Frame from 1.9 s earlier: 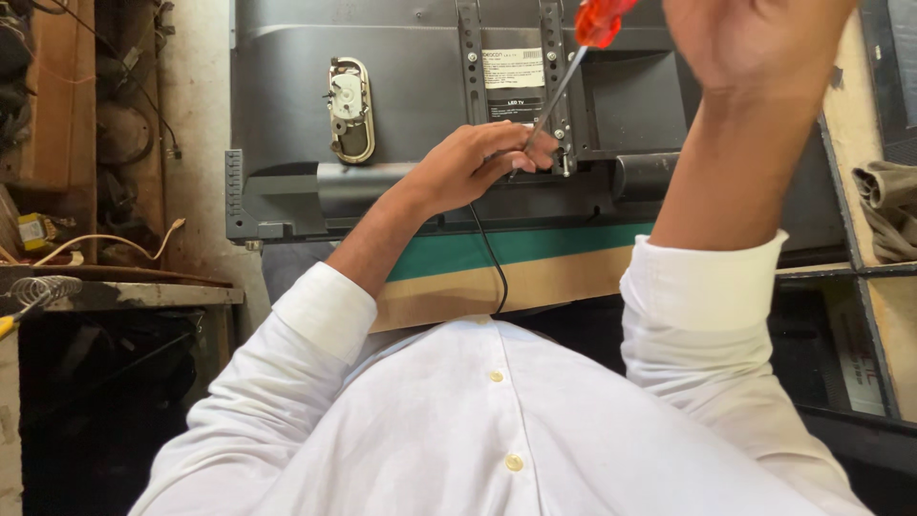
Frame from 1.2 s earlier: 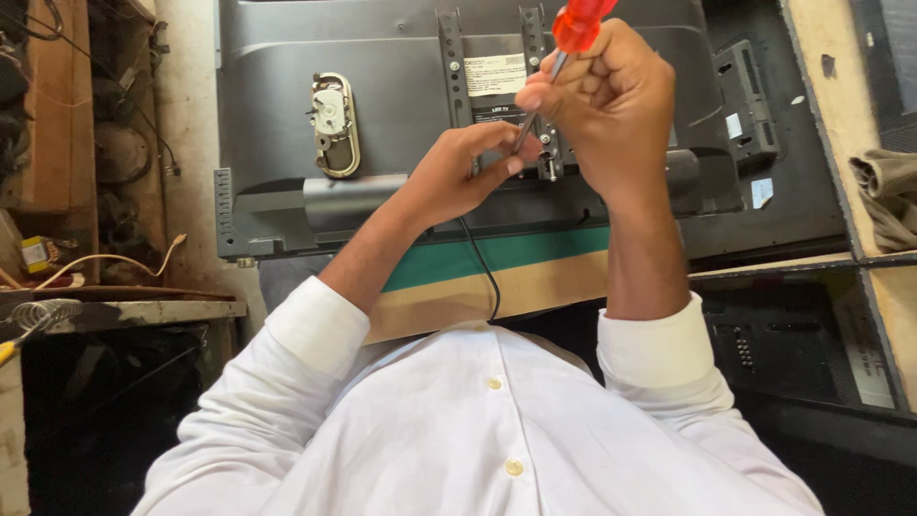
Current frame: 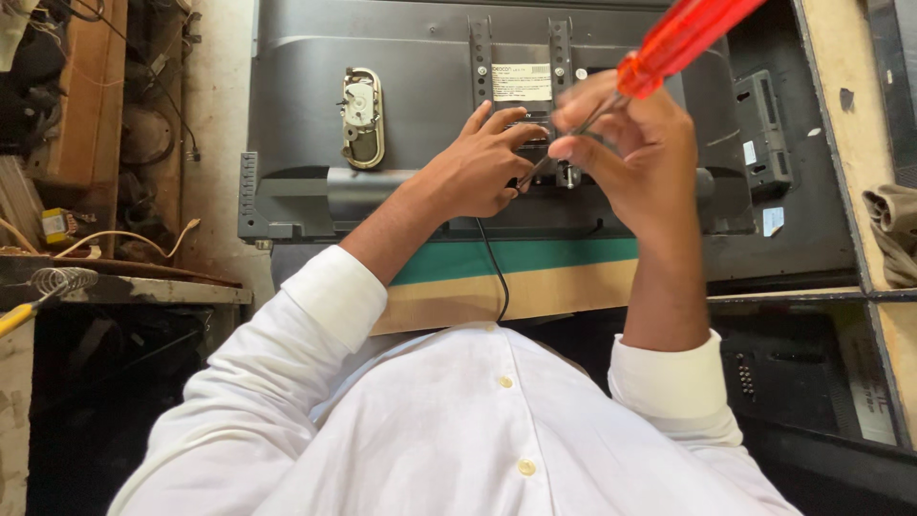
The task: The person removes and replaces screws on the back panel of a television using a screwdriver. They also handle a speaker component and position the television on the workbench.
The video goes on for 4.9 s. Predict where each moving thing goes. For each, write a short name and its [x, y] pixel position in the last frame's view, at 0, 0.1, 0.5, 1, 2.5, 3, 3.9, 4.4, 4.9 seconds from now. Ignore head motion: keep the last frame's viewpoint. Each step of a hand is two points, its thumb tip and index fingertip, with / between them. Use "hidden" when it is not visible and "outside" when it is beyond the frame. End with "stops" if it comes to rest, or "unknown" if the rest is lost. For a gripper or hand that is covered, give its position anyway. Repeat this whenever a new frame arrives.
long screwdriver with red handle: [619, 95] [613, 108] [785, 89] [633, 98] [58, 217] [184, 189] [177, 134] [278, 9] outside
left hand: [504, 197]/[515, 194] [506, 195]/[515, 192] [488, 149]/[490, 148] [232, 129]/[214, 99] [236, 249]/[240, 229] [244, 243]/[226, 218] [173, 243]/[206, 223] [293, 221]/[286, 208] [300, 91]/[303, 59]
right hand: [560, 137]/[573, 106] [566, 130]/[578, 103] [731, 94]/[770, 54] [627, 106]/[696, 13] [47, 213]/[7, 171] [183, 226]/[153, 202] [196, 181]/[147, 158] [264, 76]/[253, 18] outside

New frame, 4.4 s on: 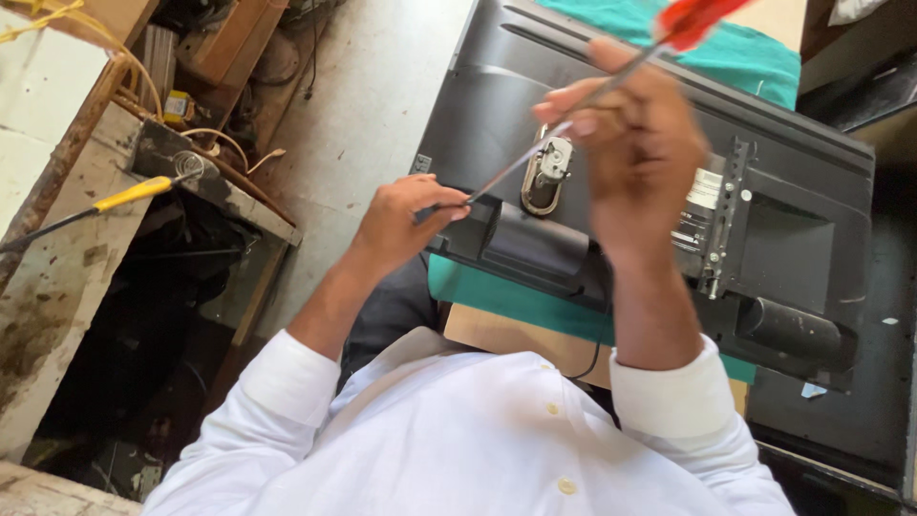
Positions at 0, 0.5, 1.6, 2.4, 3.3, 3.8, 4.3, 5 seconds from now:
long screwdriver with red handle: [642, 57] outside outside outside outside outside outside [915, 7]
left hand: [463, 210]/[464, 196] [537, 105]/[559, 81] [490, 21]/[497, 9] [479, 11]/outside [481, 48]/[479, 33] [466, 64]/[468, 58] [525, 78]/[528, 63] [755, 83]/[788, 57]
right hand: [587, 103]/[609, 53] outside outside outside outside outside outside outside

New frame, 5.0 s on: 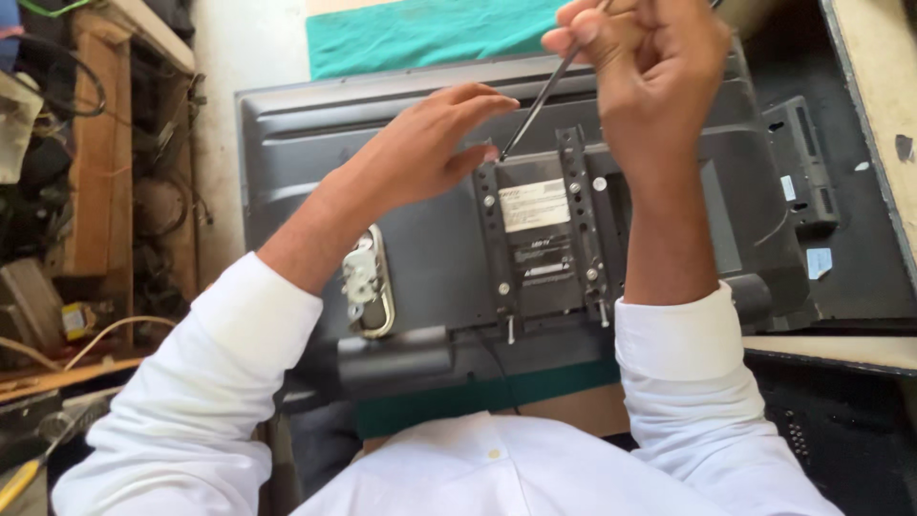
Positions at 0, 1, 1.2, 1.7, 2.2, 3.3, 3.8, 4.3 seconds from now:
long screwdriver with red handle: [576, 46] [799, 2] [781, 15] [822, 4] [751, 15] [779, 28] [797, 36] [816, 20]
left hand: [494, 152]/[510, 111] [302, 190]/[301, 152] [268, 203]/[265, 176] [492, 216]/[526, 149] outside [688, 130]/[662, 122] [673, 153]/[647, 148] [676, 152]/[647, 148]
right hand: outside [750, 9]/outside [739, 37]/[758, 34] [764, 32]/[798, 37] [742, 43]/[752, 34] [716, 59]/[747, 43] [737, 59]/[758, 47] [765, 50]/[788, 14]

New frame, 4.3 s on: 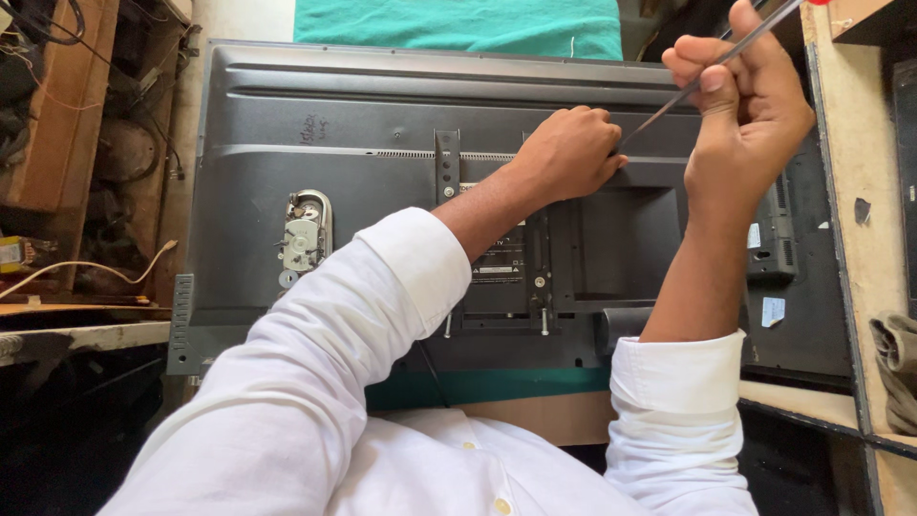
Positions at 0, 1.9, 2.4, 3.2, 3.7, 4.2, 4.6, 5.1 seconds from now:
long screwdriver with red handle: [752, 37] [648, 122] [663, 159] [685, 210] [667, 206] [551, 114] [457, 113] [456, 81]
left hand: [624, 162]/[598, 154] [234, 220]/[234, 204] [266, 169]/[281, 140] [241, 142]/[285, 148] [249, 137]/[270, 112] [236, 157]/[252, 144] [236, 156]/[245, 137] [238, 145]/[238, 126]
right hand: [702, 61]/[728, 27] [704, 105]/[684, 106] unknown

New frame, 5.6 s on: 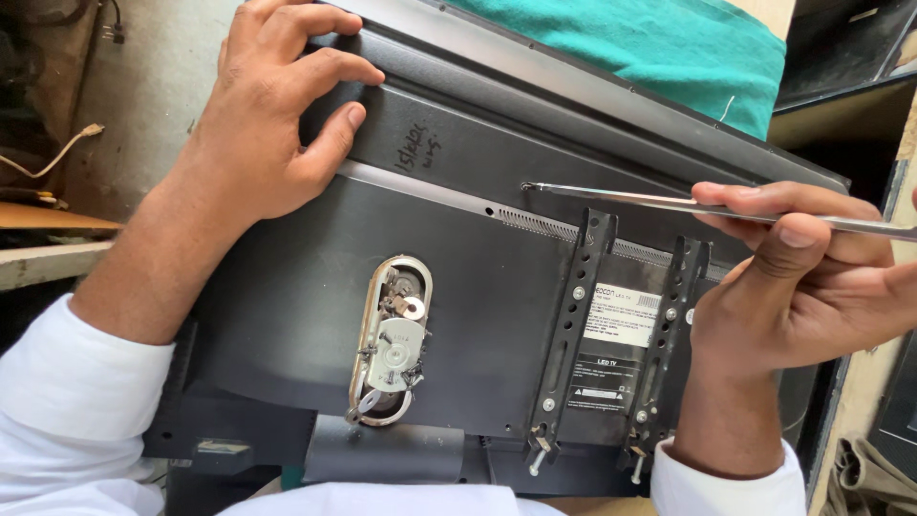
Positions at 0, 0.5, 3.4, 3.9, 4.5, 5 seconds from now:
long screwdriver with red handle: [774, 218] [797, 255] [604, 114] [573, 132] [626, 105] [676, 86]
right hand: [811, 234]/[881, 208] [779, 250]/[897, 222] [528, 172]/[548, 152] [520, 154]/[533, 154] [542, 175]/[582, 145] [596, 159]/[605, 126]

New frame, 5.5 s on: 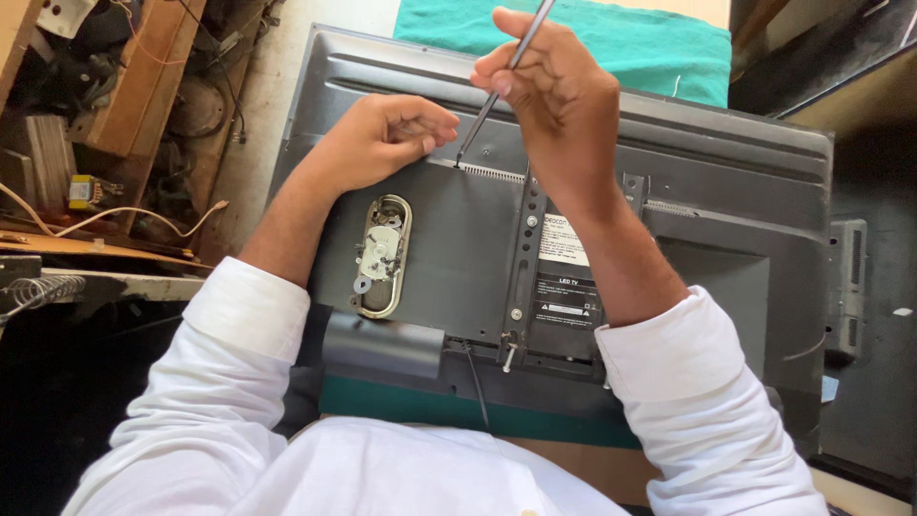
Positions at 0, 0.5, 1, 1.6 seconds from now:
long screwdriver with red handle: [533, 29] [556, 30] [745, 119] [819, 370]
left hand: [432, 142]/[455, 124] [442, 152]/[450, 135] [323, 214]/[327, 151] [439, 392]/[444, 351]
right hand: [496, 69]/[502, 19] [511, 61]/[521, 20] [825, 41]/[800, 9] [795, 399]/[772, 395]

